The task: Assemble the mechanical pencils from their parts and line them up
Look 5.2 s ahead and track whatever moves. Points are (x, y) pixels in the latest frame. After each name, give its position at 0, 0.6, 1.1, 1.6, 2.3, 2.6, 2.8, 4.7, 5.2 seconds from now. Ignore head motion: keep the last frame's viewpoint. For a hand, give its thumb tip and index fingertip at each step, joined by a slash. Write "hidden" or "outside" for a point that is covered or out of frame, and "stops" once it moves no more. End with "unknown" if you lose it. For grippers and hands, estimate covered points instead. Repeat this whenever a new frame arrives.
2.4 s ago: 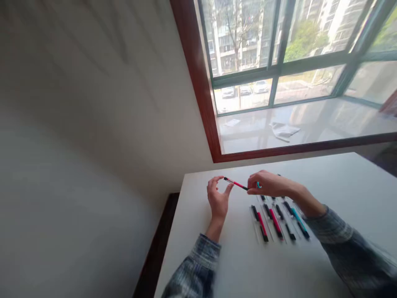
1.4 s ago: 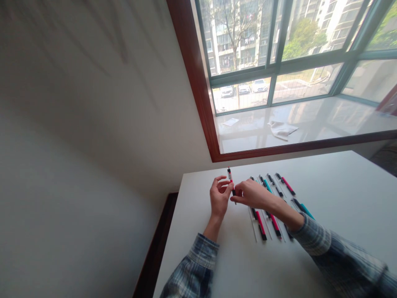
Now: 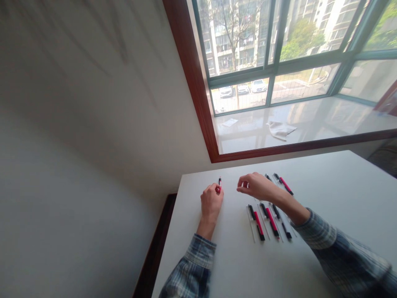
black pencil top with clip: (252, 182) (252, 182) (252, 182) (252, 182) (252, 182) (252, 182) (253, 183) (234, 190) (230, 185)
left hand: (220, 189)/(221, 191) (220, 190)/(220, 191) (221, 189)/(222, 187) (225, 189)/(228, 188) (226, 190)/(229, 189) (226, 190)/(230, 189) (226, 190)/(230, 189) (235, 191)/(236, 188) (231, 187)/(233, 184)
right hand: (238, 189)/(240, 192) (253, 174)/(254, 176) (256, 179)/(255, 180) (252, 176)/(252, 177) (253, 179)/(248, 173) stops

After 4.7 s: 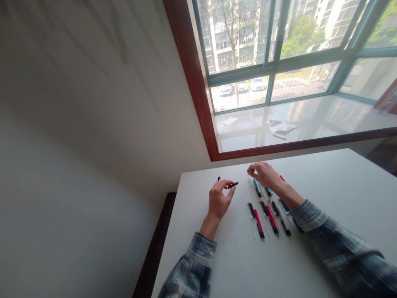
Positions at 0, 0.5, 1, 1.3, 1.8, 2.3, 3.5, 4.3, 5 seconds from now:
black pencil top with clip: (232, 185) (229, 181) (229, 181) (230, 181) (229, 182) (229, 182) (230, 183) (228, 180) (227, 178)
left hand: (234, 187)/(235, 185) (230, 183)/(232, 181) (230, 183)/(232, 181) (231, 183)/(232, 181) (231, 183)/(232, 181) (231, 184)/(232, 181) (234, 185)/(232, 180) (231, 184)/(229, 180) (232, 182)/(228, 179)

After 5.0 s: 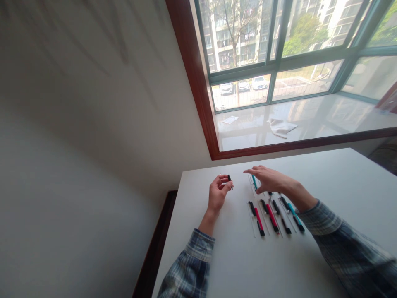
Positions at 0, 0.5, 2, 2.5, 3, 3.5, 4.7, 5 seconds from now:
teal pencil barrel with black grip: (254, 183) (233, 184) (234, 187) (234, 188) (235, 187) stops
right hand: (257, 192)/(242, 173) (238, 193)/(222, 167) (253, 179)/(251, 180) (245, 170)/(241, 170) (237, 174)/(238, 174) (237, 179)/(236, 180) (248, 181)/(253, 182) (253, 185)/(255, 184)

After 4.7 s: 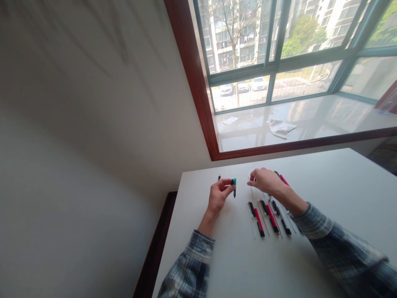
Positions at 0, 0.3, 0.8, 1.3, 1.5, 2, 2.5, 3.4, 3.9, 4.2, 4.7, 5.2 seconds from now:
thin pencil refill tube: (252, 191) (250, 183) (244, 183) (239, 166) (238, 169) (236, 174) (236, 175) (237, 175) (228, 172) (227, 171) (228, 170) (232, 170)
right hand: (248, 182)/(252, 183) (252, 187)/(254, 185) (250, 185)/(249, 186) (238, 172)/(239, 172) (237, 172)/(239, 172) (235, 176)/(234, 172) (235, 177)/(235, 177) (235, 176)/(237, 178) (248, 173)/(246, 174) (252, 178)/(250, 176) (253, 179)/(252, 180) (252, 180)/(249, 180)

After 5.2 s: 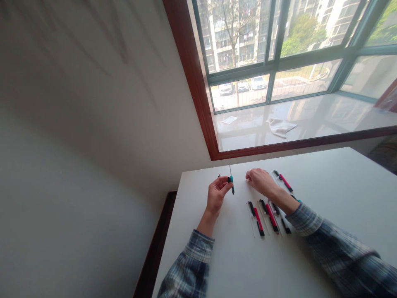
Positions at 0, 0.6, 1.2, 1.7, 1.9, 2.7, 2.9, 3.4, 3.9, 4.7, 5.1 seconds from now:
black pencil top with clip: (229, 180) (229, 183) (232, 184) (233, 184) (233, 184) (234, 185) (234, 184) (234, 183) (244, 164) (249, 163) (252, 160)
thin pencil refill tube: (230, 170) (234, 174) (237, 175) (238, 175) (239, 175) (239, 178) (239, 177) (240, 178) (239, 177) (237, 175) (236, 174)
small white plastic pencil part: (247, 180) (240, 168) (239, 167) (237, 169) (237, 169) hidden hidden hidden hidden hidden hidden
left hand: (235, 183)/(231, 179) (234, 186)/(232, 183) (236, 187)/(234, 184) (237, 187)/(235, 184) (237, 188)/(235, 184) (238, 188)/(237, 185) (238, 188)/(237, 184) (239, 188)/(236, 183) (237, 189)/(234, 183) stops
right hand: (251, 179)/(247, 180) (243, 168)/(240, 164) (242, 166)/(243, 160) (240, 169)/(237, 159) (239, 170)/(236, 161) (240, 178)/(231, 165) (238, 184)/(229, 169) (234, 186)/(226, 171) (245, 164)/(242, 150) (244, 167)/(245, 162) (247, 163)/(248, 161)

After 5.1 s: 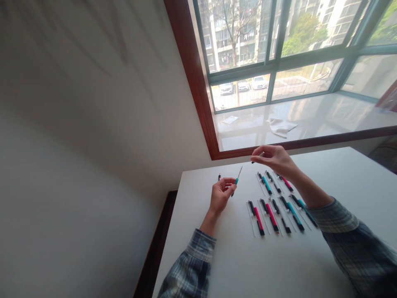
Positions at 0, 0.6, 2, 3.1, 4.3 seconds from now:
black pencil top with clip: (257, 157) (248, 160) (240, 173) (242, 176) (244, 179)
right hand: (252, 160)/(253, 158) (250, 160)/(245, 154) (242, 172)/(238, 168) (246, 172)/(246, 173) (248, 179)/(248, 177)

